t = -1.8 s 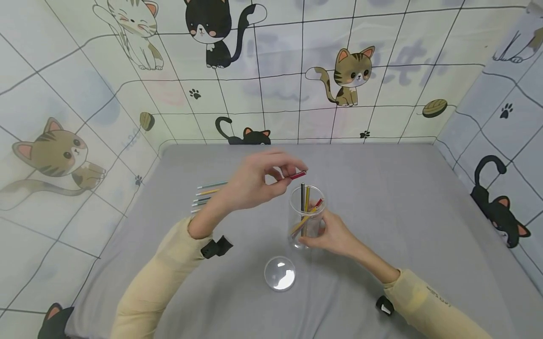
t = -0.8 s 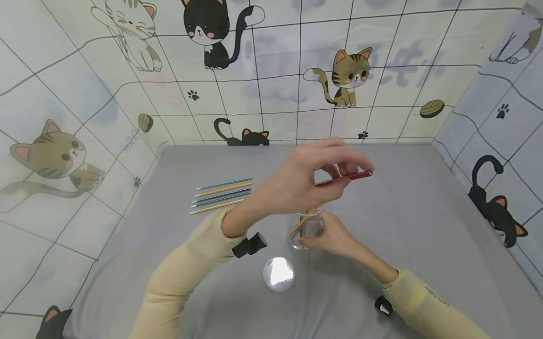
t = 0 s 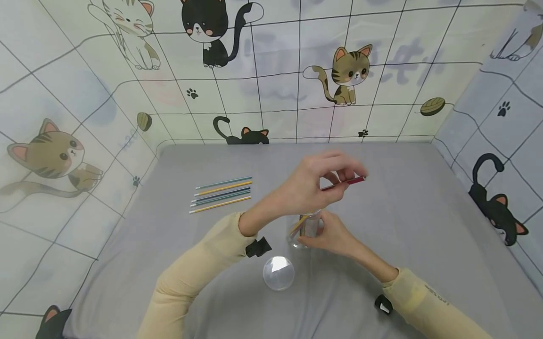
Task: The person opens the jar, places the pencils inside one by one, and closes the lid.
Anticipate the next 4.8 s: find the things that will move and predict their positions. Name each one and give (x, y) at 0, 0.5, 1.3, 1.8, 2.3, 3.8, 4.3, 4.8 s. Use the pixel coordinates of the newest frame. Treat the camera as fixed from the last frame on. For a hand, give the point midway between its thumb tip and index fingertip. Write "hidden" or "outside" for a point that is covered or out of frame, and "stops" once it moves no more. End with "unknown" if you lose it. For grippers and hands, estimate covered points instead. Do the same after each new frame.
red pencil: (338, 186) (326, 195) (314, 205) (307, 216) stops
left hand: (357, 179) (340, 190) (335, 201) (310, 184) (266, 188) (245, 198) stops

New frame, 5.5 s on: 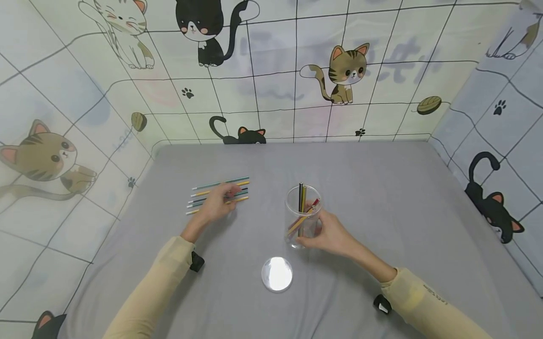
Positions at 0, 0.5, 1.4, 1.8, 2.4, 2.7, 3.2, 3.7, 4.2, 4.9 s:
yellow pencil: (219, 205) (218, 205) (220, 209) (225, 203) (240, 190) (254, 185) (274, 182) (300, 179) (334, 176) (345, 182)
left hand: (241, 198) (243, 199) (244, 202) (246, 196) (258, 185) (270, 180) (288, 178) (313, 174) (347, 170) (362, 176)

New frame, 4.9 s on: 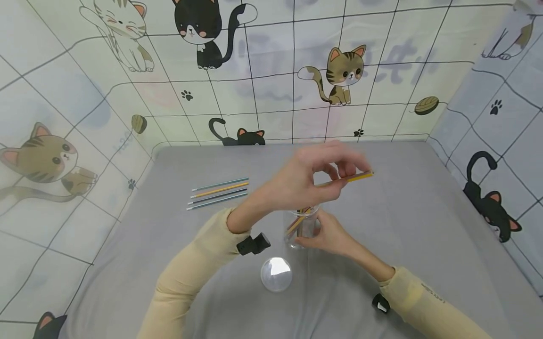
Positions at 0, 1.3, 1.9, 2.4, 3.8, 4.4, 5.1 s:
yellow pencil: (341, 181) (311, 199) (298, 221) stops
left hand: (357, 175) (322, 191) (289, 190) (272, 195) (244, 194) stops

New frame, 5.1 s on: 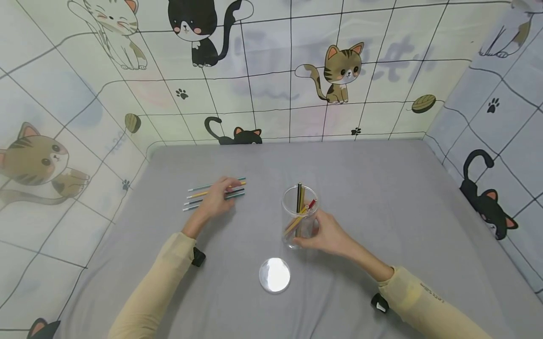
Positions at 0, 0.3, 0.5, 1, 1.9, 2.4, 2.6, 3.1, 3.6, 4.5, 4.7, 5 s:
teal pencil: (215, 202) (215, 202) (215, 202) (214, 204) (224, 200) (248, 186) (254, 184) (276, 178) (298, 176) (309, 188) (309, 193) (304, 204)
left hand: (239, 193) (240, 193) (240, 193) (241, 196) (243, 194) (263, 180) (268, 178) (289, 172) (309, 168) (323, 177) (324, 182) (318, 189)

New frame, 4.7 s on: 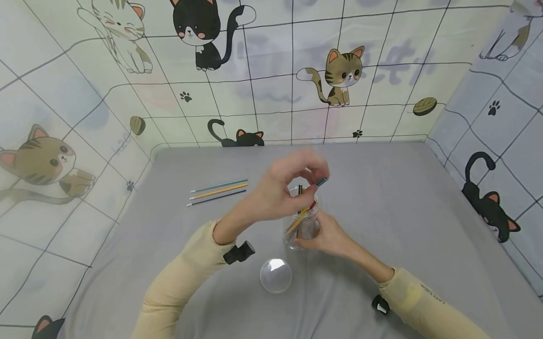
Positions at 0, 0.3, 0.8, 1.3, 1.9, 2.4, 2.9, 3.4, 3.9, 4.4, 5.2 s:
teal pencil: (310, 193) (305, 204) (295, 219) stops
left hand: (323, 182) (317, 189) (306, 200) (267, 192) (250, 188) (244, 187) (242, 188) (241, 188) (242, 189) (243, 192) (243, 198)

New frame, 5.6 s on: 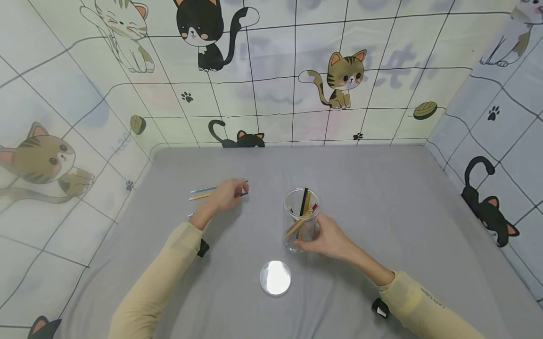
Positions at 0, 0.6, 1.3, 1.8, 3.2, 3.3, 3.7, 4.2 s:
dark blue pencil: (220, 204) (237, 191) (252, 185) (262, 175) (293, 181) (294, 184) (296, 195) (297, 215)
left hand: (246, 194) (258, 179) (269, 170) (271, 159) (286, 167) (286, 169) (287, 181) (271, 175)

